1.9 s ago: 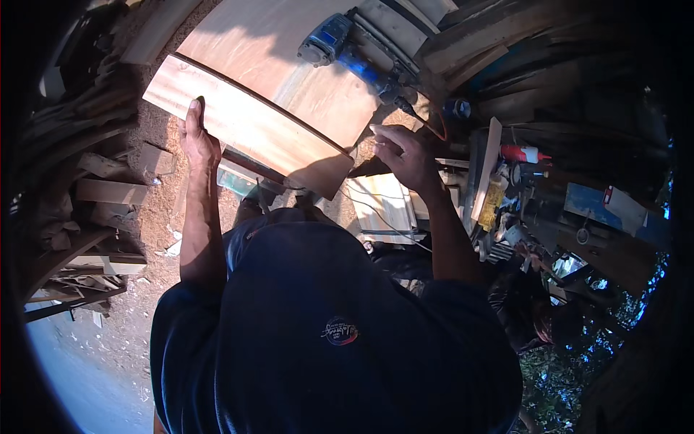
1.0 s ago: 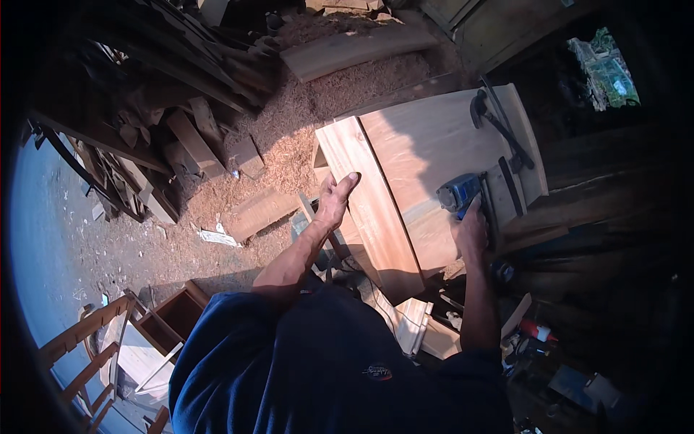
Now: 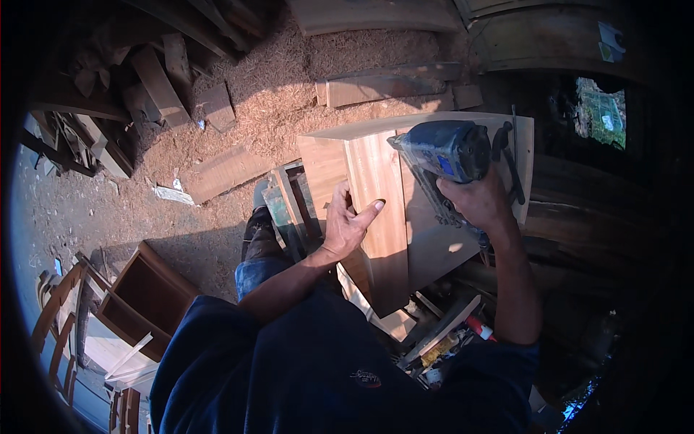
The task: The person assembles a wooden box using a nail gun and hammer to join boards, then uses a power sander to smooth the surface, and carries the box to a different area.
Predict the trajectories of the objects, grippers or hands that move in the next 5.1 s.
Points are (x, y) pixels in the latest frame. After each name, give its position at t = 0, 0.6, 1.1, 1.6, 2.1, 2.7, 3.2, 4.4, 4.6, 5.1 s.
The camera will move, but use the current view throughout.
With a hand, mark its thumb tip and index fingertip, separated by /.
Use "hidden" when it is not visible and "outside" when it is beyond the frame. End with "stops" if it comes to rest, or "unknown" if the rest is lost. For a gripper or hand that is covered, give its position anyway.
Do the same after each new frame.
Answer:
blue pneumatic nail gun: (442, 159) (443, 157) (375, 134) (395, 127) (448, 155) (443, 154) (419, 161) (438, 177) (426, 201) (421, 226)
left hand: (378, 206)/(363, 178) (377, 204)/(341, 154) (384, 203)/(347, 153) (384, 205)/(346, 155) (380, 203)/(344, 155) (378, 198)/(340, 150) (383, 201)/(365, 192) (380, 201)/(372, 185) (379, 217)/(372, 211) (387, 241)/(379, 236)
right hand: (442, 179)/(446, 169) (441, 185)/(446, 171) (397, 162)/(395, 146) (407, 155)/(406, 138) (444, 178)/(445, 172) (442, 176)/(442, 166) (421, 185)/(422, 171) (436, 199)/(438, 188) (423, 230)/(427, 206) (417, 251)/(425, 228)

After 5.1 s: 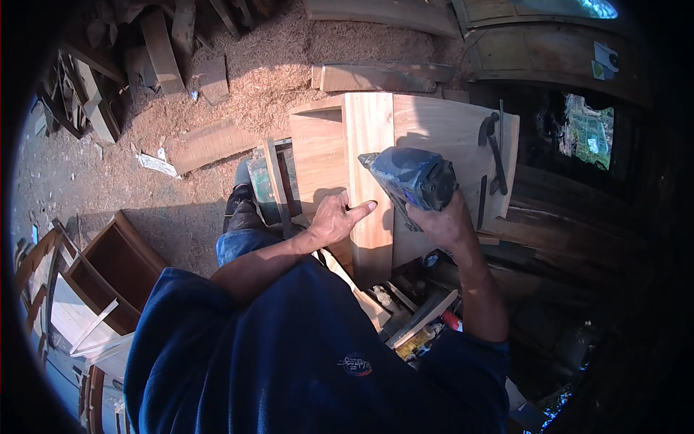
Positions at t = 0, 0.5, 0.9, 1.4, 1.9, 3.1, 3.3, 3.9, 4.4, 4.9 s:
blue pneumatic nail gun: (412, 182) (409, 191) (405, 192) (407, 194) (427, 217) (432, 213) (432, 211) (421, 266) (422, 257) (425, 251)
left hand: (373, 207)/(364, 205) (374, 206)/(351, 213) (375, 208)/(351, 213) (375, 207)/(359, 209) (371, 201)/(365, 197) (367, 244)/(359, 235) (370, 246)/(362, 236) (364, 249)/(356, 238) (365, 251)/(353, 243) (369, 252)/(353, 244)
right hand: (407, 208)/(414, 188) (404, 214)/(409, 195) (421, 198)/(406, 174) (426, 195)/(414, 175) (437, 229)/(441, 206) (439, 231)/(442, 215) (442, 232)/(444, 212) (428, 277)/(432, 252) (434, 267)/(433, 245) (429, 266)/(434, 236)

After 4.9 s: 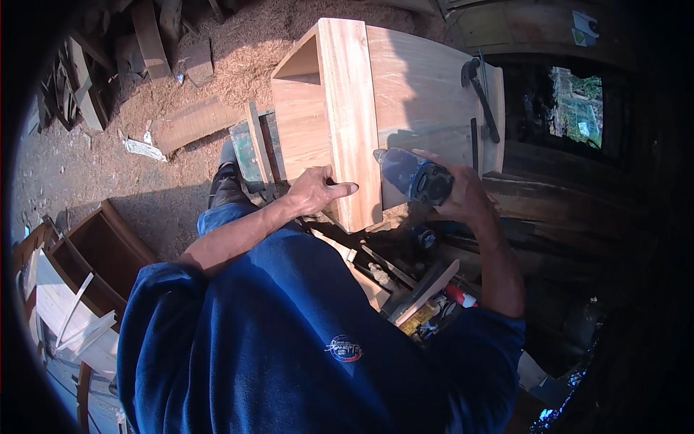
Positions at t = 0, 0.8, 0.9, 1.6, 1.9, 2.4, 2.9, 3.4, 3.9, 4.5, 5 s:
blue pneumatic nail gun: (418, 178) (394, 143) (394, 144) (396, 183) (393, 186) (419, 217) (394, 245) (412, 227) (384, 221) (384, 223) (430, 223)
left hand: (354, 189)/(338, 189) (361, 194)/(337, 201) (362, 195)/(334, 202) (359, 196)/(343, 196) (358, 197)/(337, 200) (340, 139)/(327, 145) (352, 102)/(342, 103) (353, 102)/(341, 101) (353, 101)/(344, 101) (348, 100)/(339, 101) (322, 84)/(314, 82)
right hand: (425, 195)/(425, 161) (396, 179)/(414, 145) (400, 169)/(412, 144) (402, 201)/(403, 173) (400, 205)/(400, 174) (419, 235)/(426, 207) (396, 262)/(401, 235) (416, 245)/(419, 221) (394, 239)/(398, 212) (401, 238)/(399, 200) (418, 246)/(442, 227)

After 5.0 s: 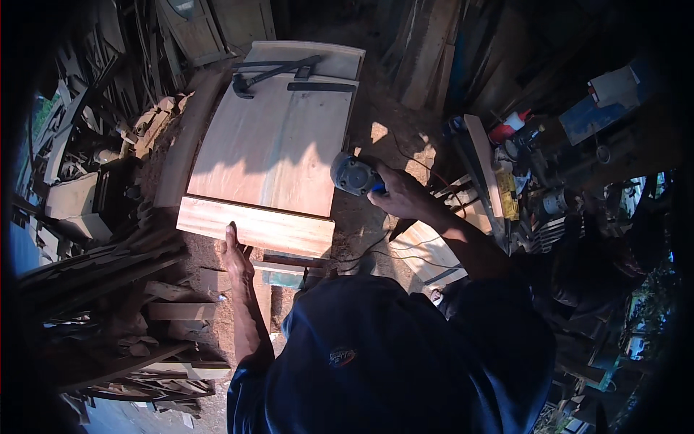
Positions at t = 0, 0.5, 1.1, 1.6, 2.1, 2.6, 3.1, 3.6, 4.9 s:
blue pneumatic nail gun: (356, 177) (374, 180) (297, 125) (356, 120) (446, 182) (473, 158) (474, 119) (404, 58) (318, 52)
left hand: (229, 227)/(234, 224) (295, 208)/(272, 184) (294, 205)/(278, 192) (289, 211)/(282, 202) (277, 211)/(266, 201) (264, 219)/(257, 205) (272, 203)/(266, 193) (277, 103)/(273, 86) (288, 92)/(272, 77)
right hand: (375, 196)/(368, 162) (384, 201)/(390, 165) (298, 140)/(278, 121) (355, 151)/(364, 118) (435, 181)/(441, 180) (473, 158)/(471, 158) (458, 121)/(459, 125) (405, 72)/(409, 59) (309, 53)/(303, 48)

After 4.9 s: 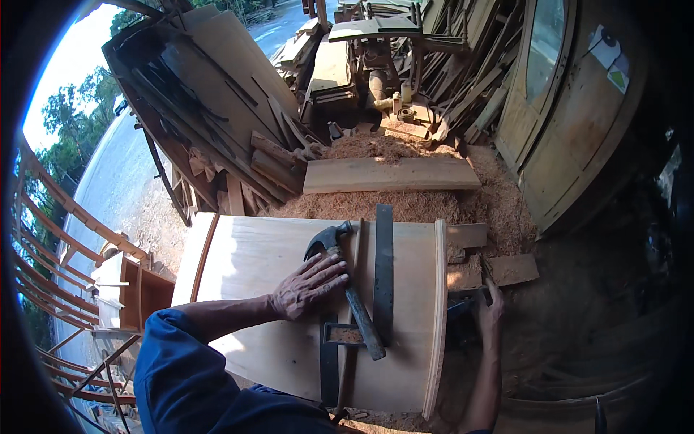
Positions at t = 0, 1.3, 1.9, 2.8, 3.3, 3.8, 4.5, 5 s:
blue pneumatic nail gun: (464, 317) (469, 376) hidden hidden hidden hidden hidden hidden
claw hammer: (349, 288) (359, 280) outside outside outside (152, 377) (214, 284) (257, 280)
metal try square: (332, 347) (373, 290) outside outside outside (114, 339) (187, 265) (233, 270)
flat dark metal file: (384, 271) (345, 327) (356, 308) (290, 403) (261, 419) (166, 281) (205, 282) (234, 275)
left hand: (327, 305)/(346, 275) (330, 322)/(351, 315) (334, 314)/(350, 309) (269, 409)/(274, 407) (227, 388)/(229, 395) (163, 284)/(165, 285) (200, 287)/(201, 288) (224, 275)/(226, 275)
right hand: (474, 298)/(484, 282) (397, 302)/(417, 292) outside outside outside (175, 400)/(183, 398) (212, 303)/(219, 313) (253, 290)/(262, 298)

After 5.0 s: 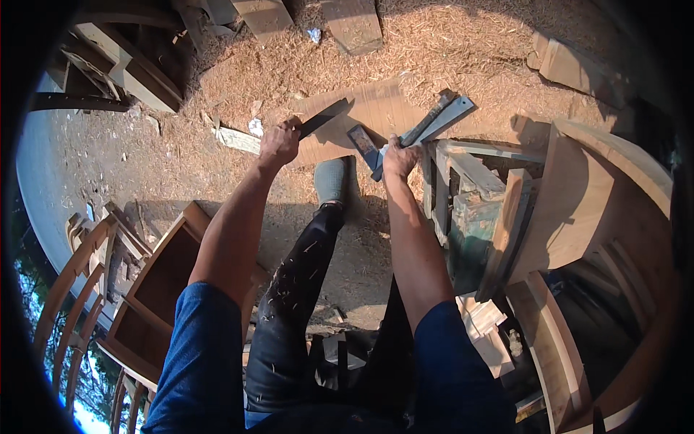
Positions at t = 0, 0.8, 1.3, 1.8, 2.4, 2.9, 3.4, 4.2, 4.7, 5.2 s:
claw hammer: (427, 122) (404, 116) stops
metal try square: (418, 136) (470, 176) stops
flat dark metal file: (320, 119) (336, 129) stops
yellow angle grinder sander: (528, 409) (528, 409) (529, 394) (523, 417) outside outside outside hidden hidden outside
left hand: (294, 131)/(294, 126) (445, 383)/(463, 372) (555, 428)/(597, 409) outside/(564, 424) outside outside outside unknown
right hand: (386, 133)/(404, 141) (464, 389)/(464, 382) (528, 392)/(527, 395) (532, 418)/(534, 410) outside outside outside unknown

